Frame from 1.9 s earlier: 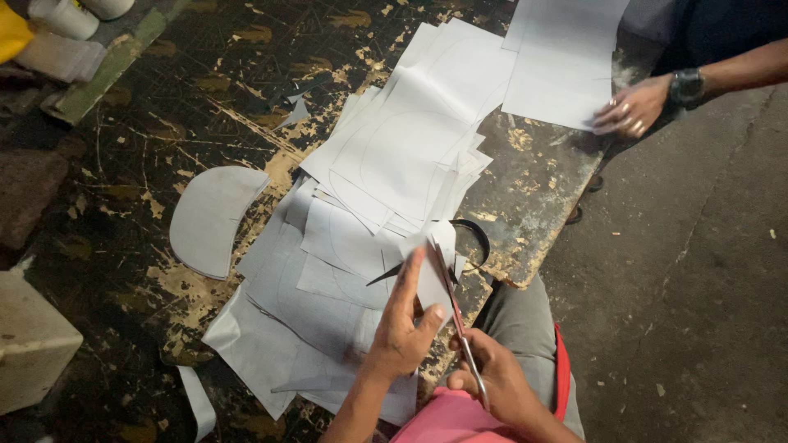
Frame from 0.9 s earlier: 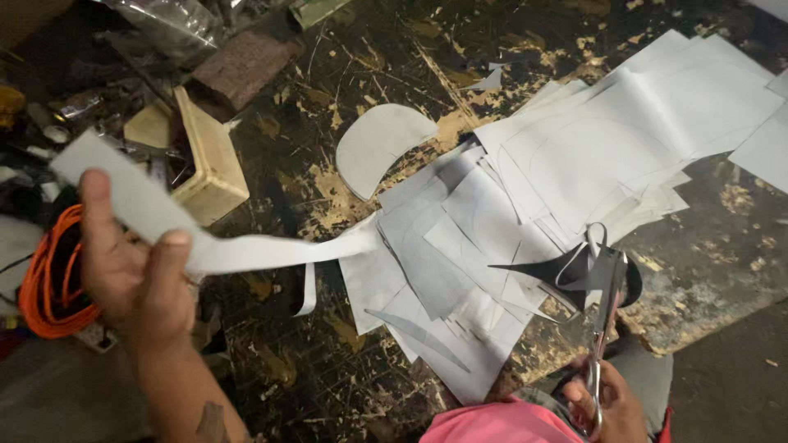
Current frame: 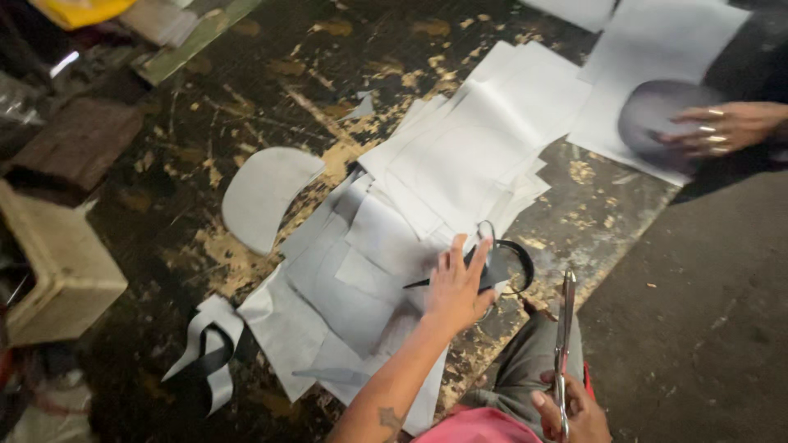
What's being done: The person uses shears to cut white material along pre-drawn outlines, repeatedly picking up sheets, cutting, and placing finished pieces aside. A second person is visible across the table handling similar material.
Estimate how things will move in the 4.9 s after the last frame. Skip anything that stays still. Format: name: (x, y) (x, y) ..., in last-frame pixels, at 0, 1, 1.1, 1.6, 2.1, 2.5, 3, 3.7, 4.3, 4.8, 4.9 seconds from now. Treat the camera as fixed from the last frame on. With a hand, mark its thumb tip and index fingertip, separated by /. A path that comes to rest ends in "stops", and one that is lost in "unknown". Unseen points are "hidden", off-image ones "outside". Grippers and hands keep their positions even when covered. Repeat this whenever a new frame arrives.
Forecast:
metal shears: (563, 347) (573, 379) (571, 374) (560, 382) (563, 379) (515, 375) (509, 370) (513, 310) (517, 361) (503, 361) (503, 358)
small white piece of material: (488, 271) (443, 301) (440, 294) (423, 302) (442, 297) (467, 297) (468, 311) (478, 330) (488, 269) (488, 259) (494, 262)
left hand: (488, 295)/(482, 241) (454, 322)/(456, 296) (465, 341)/(478, 317) (454, 327)/(467, 326) (458, 329)/(458, 322) (482, 308)/(469, 299) (474, 320)/(459, 317) (467, 340)/(470, 323) (486, 302)/(476, 244) (476, 293)/(470, 232) (478, 300)/(476, 239)
right hand: (535, 394)/(543, 379) (545, 414)/(553, 397) (544, 412)/(553, 396) (540, 420)/(550, 402) (540, 418)/(551, 401) outside/(521, 421) (512, 437)/(508, 414) (489, 355)/(495, 332) (510, 424)/(496, 378) (493, 442)/(496, 392) (495, 436)/(493, 383)

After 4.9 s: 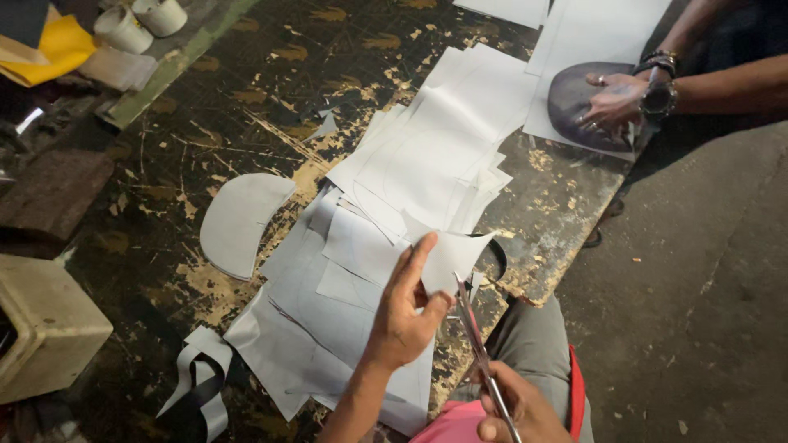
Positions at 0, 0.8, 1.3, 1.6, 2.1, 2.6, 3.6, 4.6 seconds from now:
metal shears: (479, 351) (480, 342) (478, 336) (467, 342) (494, 350) (564, 360) (560, 364) (552, 353)
small white piece of material: (448, 258) (458, 273) (453, 295) (439, 301) (224, 339) (211, 342) stops
curved black and white scrap: (494, 256) (494, 256) (494, 256) (494, 256) (494, 256) (494, 256) (472, 253) (314, 140)
left hand: (439, 296)/(431, 239) (453, 309)/(440, 247) (460, 329)/(443, 269) (448, 331)/(430, 271) (249, 354)/(206, 326) (470, 317)/(451, 254) (491, 303)/(496, 296) (359, 249)/(342, 208)
right hand: (478, 428)/(474, 377) (472, 417)/(472, 379) (470, 408)/(469, 373) (462, 410)/(466, 376) (484, 398)/(488, 378) (543, 400)/(547, 386) (534, 399)/(545, 389) (529, 387)/(540, 375)

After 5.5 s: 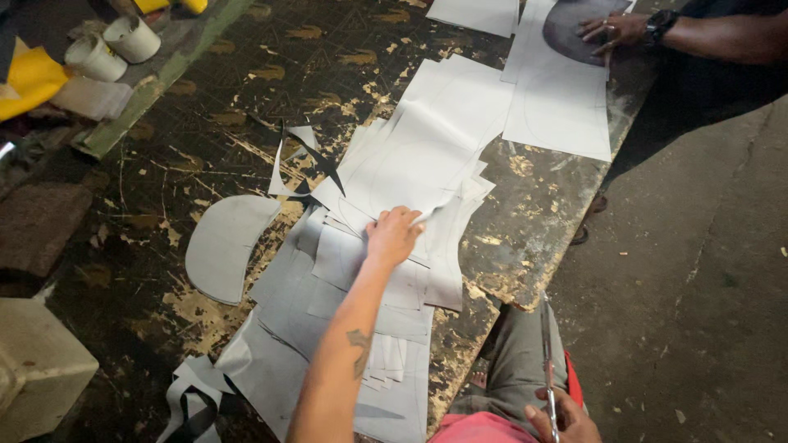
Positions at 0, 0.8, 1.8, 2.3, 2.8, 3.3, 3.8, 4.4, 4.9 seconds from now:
metal shears: (548, 369) (520, 361) (550, 348) (544, 347) (552, 352) (514, 381) (496, 367) (511, 365) (483, 390)
large white sheet with drawn outlines: (419, 166) (340, 306) (346, 297) (220, 211) (314, 249) (336, 246) (375, 263) (375, 335) (325, 298)
left hand: (422, 231)/(420, 217) (334, 404)/(326, 379) (395, 279)/(412, 275) (219, 226)/(247, 196) (317, 248)/(338, 231) (351, 252)/(369, 234) (369, 291)/(379, 275) (416, 367)/(438, 363) (373, 306)/(364, 269)
right hand: (523, 404)/(535, 390) (502, 397)/(513, 383) (521, 382)/(541, 368) (525, 397)/(538, 383) (535, 399)/(547, 382) (518, 429)/(508, 390) (504, 424)/(478, 380) (501, 427)/(500, 382) outside/(472, 406)

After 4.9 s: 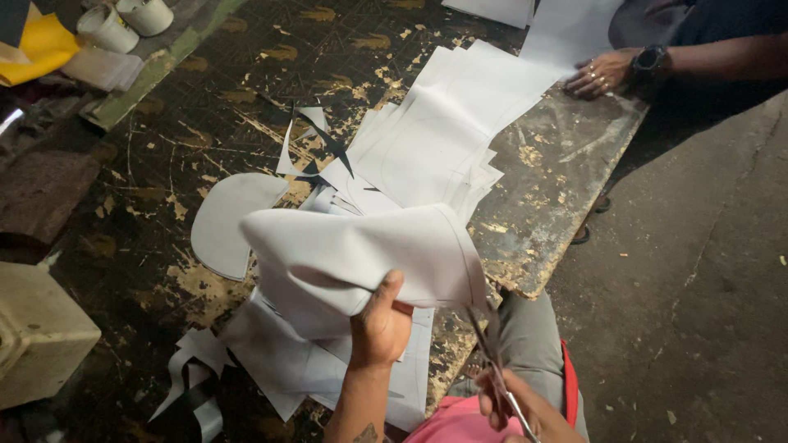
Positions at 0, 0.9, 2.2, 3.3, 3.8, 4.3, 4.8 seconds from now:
metal shears: (495, 367) (497, 351) (501, 356) (503, 350) (503, 343) stops
large white sheet with drawn outlines: (359, 261) (393, 266) (399, 266) (418, 263) (419, 263) (414, 256) (431, 265)
left hand: (396, 277)/(387, 241) (414, 293)/(404, 259) (418, 292)/(413, 258) (435, 302)/(436, 286) (430, 309)/(430, 305) (421, 305)/(416, 282) (425, 328)/(424, 293)
right hand: (501, 438)/(482, 382) (497, 423)/(481, 375) (481, 412)/(480, 371) (482, 407)/(485, 370) (479, 409)/(486, 364) (474, 412)/(487, 371) (482, 410)/(486, 367)

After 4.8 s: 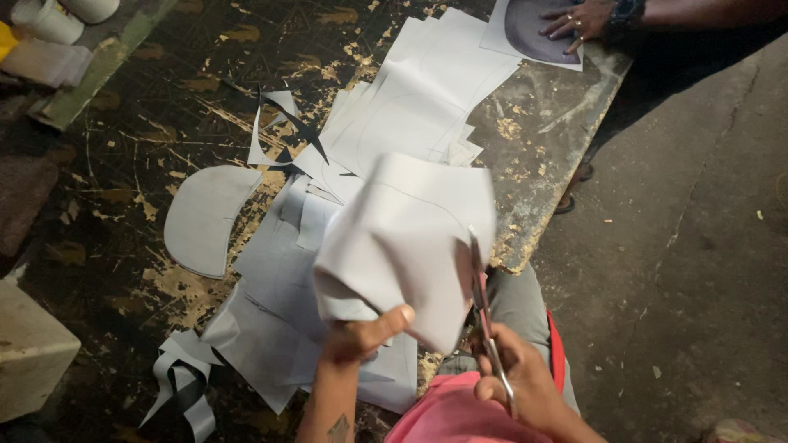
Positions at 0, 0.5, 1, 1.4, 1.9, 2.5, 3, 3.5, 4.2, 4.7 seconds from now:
metal shears: (484, 317) (490, 322) (487, 320) (486, 321) (496, 320) (489, 319) (485, 318) (499, 316) (491, 308) (507, 324)
large white sheet with drawn outlines: (406, 249) (416, 259) (414, 255) (412, 248) (431, 247) (421, 238) (408, 234) (426, 261) (414, 258) (415, 245)
left hand: (404, 313)/(402, 278) (406, 322)/(405, 293) (388, 314)/(383, 266) (376, 311)/(375, 254) (397, 304)/(393, 260) (376, 292)/(372, 224) (369, 284)/(369, 215) (386, 319)/(409, 266) (376, 304)/(396, 266) (360, 259)/(369, 216)
right hand: (468, 389)/(471, 345) (479, 395)/(471, 343) (468, 392)/(471, 346) (465, 395)/(473, 350) (490, 404)/(473, 333) (468, 400)/(472, 344) (465, 392)/(475, 348) (481, 393)/(479, 330) (473, 384)/(479, 341) (485, 389)/(496, 341)

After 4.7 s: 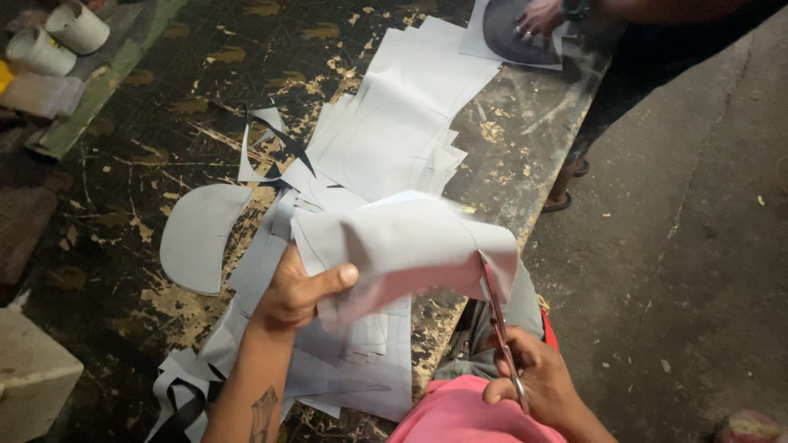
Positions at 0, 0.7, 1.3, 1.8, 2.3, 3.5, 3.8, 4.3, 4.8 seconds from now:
metal shears: (500, 330) (513, 337) (506, 324) (497, 320) (491, 334) (495, 333) (491, 336) (488, 342) (485, 340)
large white sheet with drawn outlines: (400, 256) (419, 268) (405, 250) (406, 237) (399, 249) (429, 236) (432, 237) (451, 255) (450, 258)
left hand: (346, 273)/(354, 230) (404, 296)/(408, 244) (392, 292)/(398, 265) (370, 291)/(369, 241) (339, 298)/(351, 212) (375, 262)/(377, 212) (375, 264)/(380, 198) (382, 287)/(389, 233) (379, 285)/(389, 237)
right hand: (481, 396)/(490, 347) (507, 412)/(490, 339) (500, 403)/(485, 336) (476, 395)/(484, 344) (479, 402)/(488, 352) (483, 409)/(483, 350) (477, 412)/(485, 354) (503, 436)/(475, 355) (489, 422)/(479, 352)

